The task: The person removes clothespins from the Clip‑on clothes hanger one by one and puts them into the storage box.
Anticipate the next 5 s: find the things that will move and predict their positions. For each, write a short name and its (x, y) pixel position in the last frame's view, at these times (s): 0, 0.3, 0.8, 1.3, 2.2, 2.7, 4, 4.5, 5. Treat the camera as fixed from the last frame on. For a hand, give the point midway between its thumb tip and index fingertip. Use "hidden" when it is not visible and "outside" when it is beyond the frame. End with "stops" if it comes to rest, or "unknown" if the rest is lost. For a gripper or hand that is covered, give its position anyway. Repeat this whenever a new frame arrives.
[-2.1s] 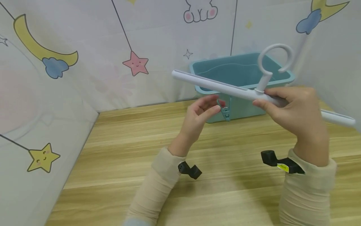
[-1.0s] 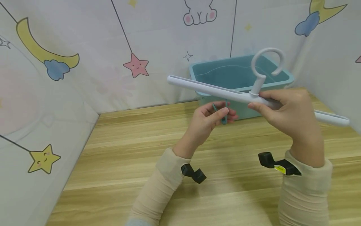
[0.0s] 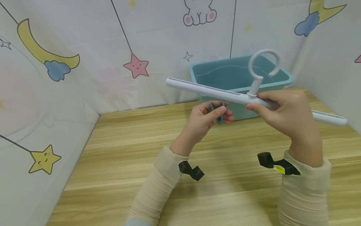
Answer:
white clip-on clothes hanger: (252, 99) (251, 99) (251, 100) (251, 99) (250, 96) (247, 95) (260, 90) stops
teal clothespin: (219, 114) (217, 114) (216, 112) (213, 109) (218, 102) (216, 100) (208, 99) (205, 89) (202, 79)
left hand: (222, 110) (221, 109) (220, 107) (221, 106) (216, 97) (213, 96) (211, 92) (209, 85) (208, 81)
right hand: (247, 103) (246, 104) (248, 104) (245, 103) (245, 101) (241, 98) (254, 94) stops

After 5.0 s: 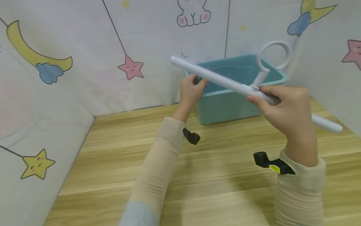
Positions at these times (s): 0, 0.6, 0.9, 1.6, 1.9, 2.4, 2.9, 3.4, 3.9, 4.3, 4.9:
white clip-on clothes hanger: (254, 92) (254, 93) (253, 93) (249, 94) (243, 96) (226, 105) (207, 129) (200, 153) (200, 165) (199, 167) (198, 170)
left hand: (203, 81) (205, 81) (204, 83) (196, 86) (175, 91) (139, 103) (121, 109) (122, 111) (132, 118) (141, 128) (152, 141)
right hand: (249, 96) (249, 97) (248, 97) (243, 99) (238, 101) (220, 110) (203, 133) (198, 156) (199, 168) (198, 170) (198, 172)

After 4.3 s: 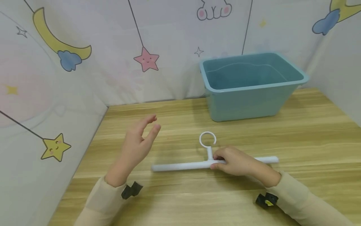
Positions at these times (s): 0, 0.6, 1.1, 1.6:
left hand: (156, 121) (167, 134) (173, 141) unknown

